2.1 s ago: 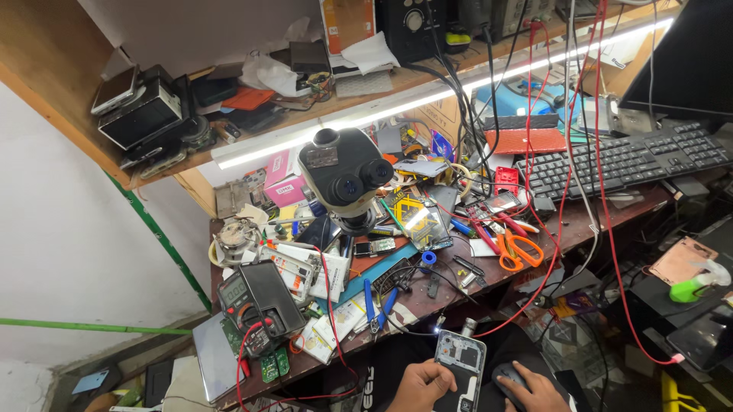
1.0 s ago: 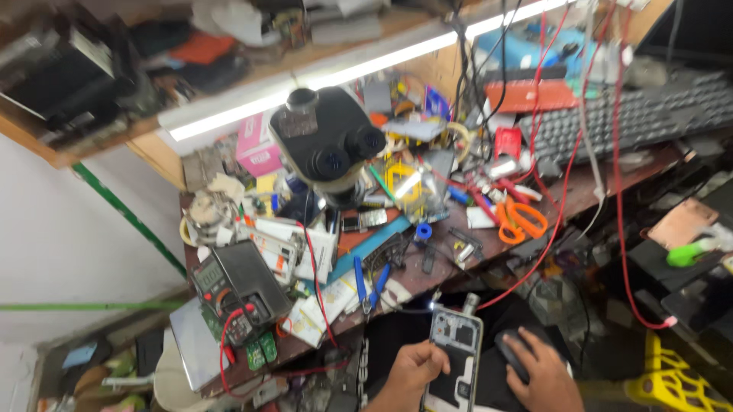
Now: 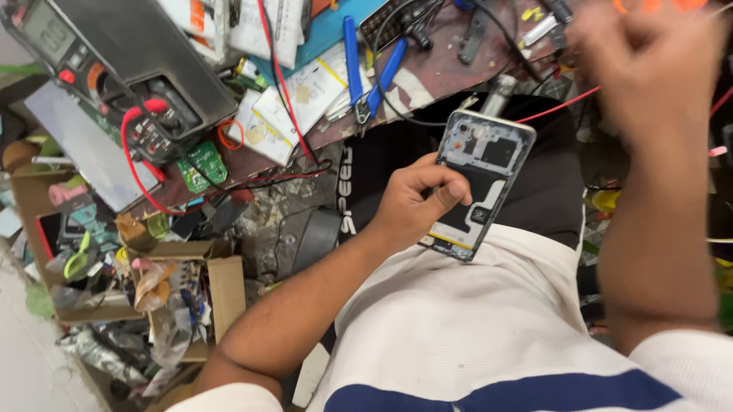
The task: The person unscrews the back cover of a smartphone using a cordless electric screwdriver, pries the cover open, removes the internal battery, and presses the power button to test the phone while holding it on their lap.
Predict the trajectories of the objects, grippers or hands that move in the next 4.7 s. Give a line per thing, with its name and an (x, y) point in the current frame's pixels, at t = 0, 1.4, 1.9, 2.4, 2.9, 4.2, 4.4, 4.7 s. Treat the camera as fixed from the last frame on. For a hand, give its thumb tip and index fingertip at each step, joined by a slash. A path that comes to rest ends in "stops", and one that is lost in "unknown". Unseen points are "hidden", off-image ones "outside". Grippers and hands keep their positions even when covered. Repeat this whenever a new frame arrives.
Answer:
smartphone with exposed back: (475, 185) (468, 156) (458, 148) (461, 146) (464, 144) (460, 140) (464, 145) (464, 146)
silver electric screwdriver: (498, 97) (563, 233) (560, 220) (572, 235) (567, 220) (559, 193) (562, 201) (565, 201)
left hand: (465, 190)/(464, 200) (471, 188)/(468, 177) (466, 183)/(463, 171) (468, 181)/(463, 171) (471, 181)/(465, 171) (474, 182)/(464, 177) (475, 187)/(465, 181) (476, 189)/(466, 183)
right hand: (587, 6)/(585, 24) (570, 230)/(628, 244) (570, 249)/(632, 224) (594, 258)/(607, 230) (593, 251)/(598, 204) (611, 266)/(613, 206) (591, 255)/(618, 195) (600, 252)/(621, 189)

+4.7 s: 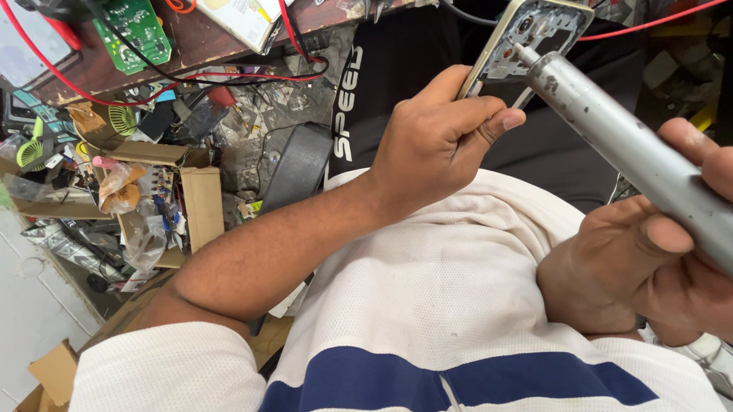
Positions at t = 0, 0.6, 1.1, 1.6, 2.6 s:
silver electric screwdriver: (644, 158) (643, 161) (649, 167) (654, 181) (646, 203)
left hand: (521, 125)/(506, 115) (522, 132)/(507, 119) (523, 128)/(508, 114) (522, 127)/(508, 113) (507, 110)/(500, 100)
right hand: (677, 235)/(731, 152) (672, 244)/(719, 158) (670, 236)/(709, 166) (708, 152)/(677, 132) (676, 222)/(694, 214)

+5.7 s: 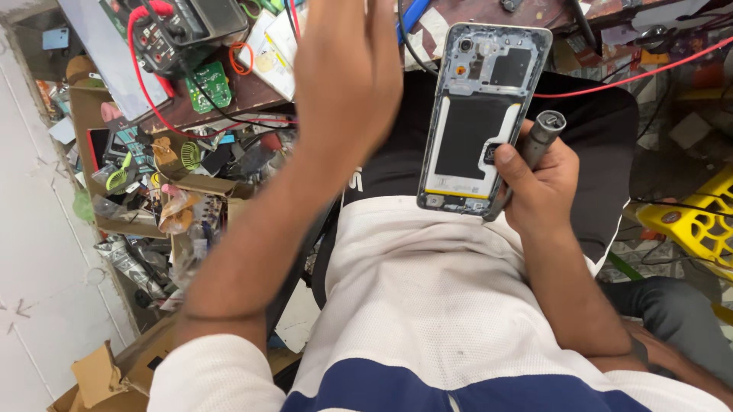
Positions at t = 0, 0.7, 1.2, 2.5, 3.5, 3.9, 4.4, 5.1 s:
smartphone with exposed back: (481, 119) (388, 94) (400, 106) (406, 120) (402, 122) (402, 124) (401, 125) (416, 135)
silver electric screwdriver: (527, 158) (516, 154) (574, 256) (512, 249) (550, 266) (553, 264) (576, 245) (567, 213)
left hand: (396, 35)/(388, 38) (310, 85)/(410, 68) (304, 90)/(416, 81) (336, 119)/(417, 90) (339, 131)/(406, 91) (335, 128)/(404, 99) (340, 121)/(401, 102) (406, 116)/(419, 119)
right hand: (505, 149)/(500, 124) (500, 156)/(508, 148) (613, 270)/(666, 269) (527, 290)/(556, 250) (551, 267)/(551, 259) (571, 262)/(569, 257) (608, 270)/(678, 295) (590, 262)/(608, 227)

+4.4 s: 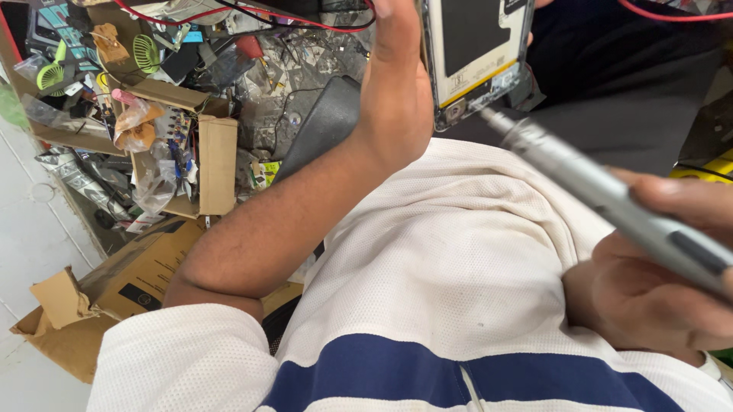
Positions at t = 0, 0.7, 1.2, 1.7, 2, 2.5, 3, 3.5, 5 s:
smartphone with exposed back: (479, 40) (507, 59) (507, 60) (503, 60) (498, 52) (499, 47) (494, 45) (487, 44) (504, 31)
silver electric screwdriver: (630, 215) (661, 186) (640, 211) (617, 217) (610, 213) (628, 190) (625, 189) (613, 199) (688, 198)
left hand: (393, 22)/(478, 3) (507, 26)/(510, 34) (504, 29)/(506, 34) (505, 30)/(511, 32) (490, 26)/(493, 26) (491, 27)/(490, 38) (476, 26)/(475, 30) (469, 22)/(472, 30) (536, 70)/(533, 59)
right hand: (662, 247)/outside (686, 251)/(708, 208) (660, 243)/(657, 210) (641, 235)/(626, 215) (608, 209)/(625, 213) (616, 229)/(670, 205) (637, 245)/(692, 196) (602, 243)/(669, 193) (697, 214)/outside

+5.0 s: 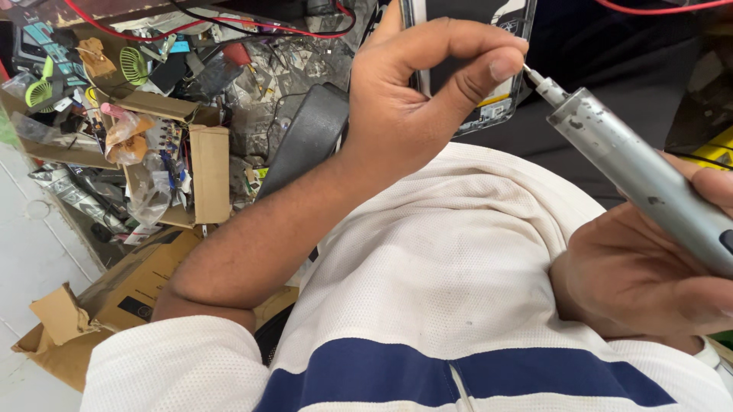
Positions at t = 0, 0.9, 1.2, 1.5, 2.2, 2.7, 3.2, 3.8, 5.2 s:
smartphone with exposed back: (475, 34) (480, 50) (479, 51) (481, 58) (461, 52) (453, 51) (488, 40) (494, 69) (485, 59)
silver electric screwdriver: (664, 192) (622, 221) (623, 218) (614, 225) (608, 242) (630, 232) (657, 222) (642, 223) (621, 225)
left hand: (508, 71)/(506, 60) (435, 27)/(445, 66) (438, 31)/(448, 68) (450, 50)/(455, 73) (504, 65)/(491, 63) (507, 57)/(495, 49) (531, 105)/(521, 91) (494, 60)/(483, 56) (498, 52)/(480, 60)
right hand: (676, 206)/(726, 268) (652, 254)/(713, 245) (684, 266)/(702, 197) (644, 294)/(655, 226) (596, 275)/(640, 236) (655, 283)/(695, 250) (653, 273)/(719, 251) (650, 271)/(709, 230) (625, 255)/(707, 215)

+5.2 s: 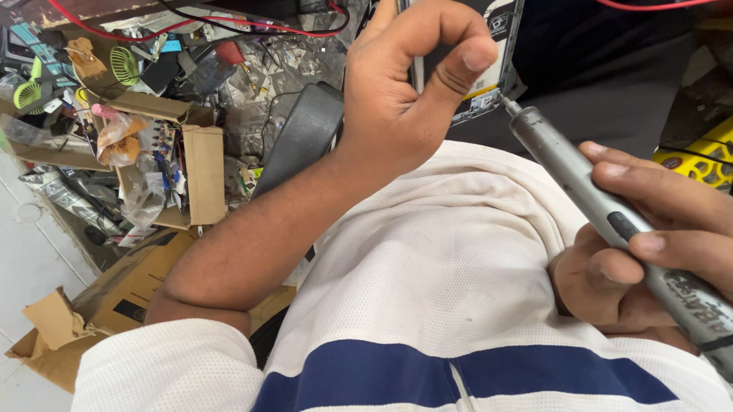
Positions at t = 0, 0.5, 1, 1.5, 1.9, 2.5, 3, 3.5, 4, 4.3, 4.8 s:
smartphone with exposed back: (481, 57) (473, 40) (472, 46) (468, 53) (467, 54) (467, 50) (469, 49) (464, 54) (470, 70) (472, 70) (465, 63)
silver electric screwdriver: (619, 223) (646, 219) (632, 222) (631, 221) (628, 219) (617, 223) (620, 224) (630, 220) (613, 228) (614, 228) (607, 228)
left hand: (494, 50)/(476, 58) (518, 67)/(500, 70) (509, 68)/(496, 66) (509, 67)/(498, 62) (508, 66)/(500, 60) (516, 72)/(499, 65) (518, 73)/(504, 66) (514, 61)/(498, 54) (498, 51)/(490, 51) (495, 51)/(487, 51) (483, 40)/(469, 41)
right hand: (622, 253)/(705, 212) (661, 247)/outside (641, 231)/(707, 261) (648, 237)/(716, 246) (657, 258)/(732, 209) (618, 267)/(713, 239) (625, 272)/(687, 224) (646, 269)/(704, 216) (629, 273)/(716, 262) (628, 274)/(719, 268) (598, 253)/(645, 219)

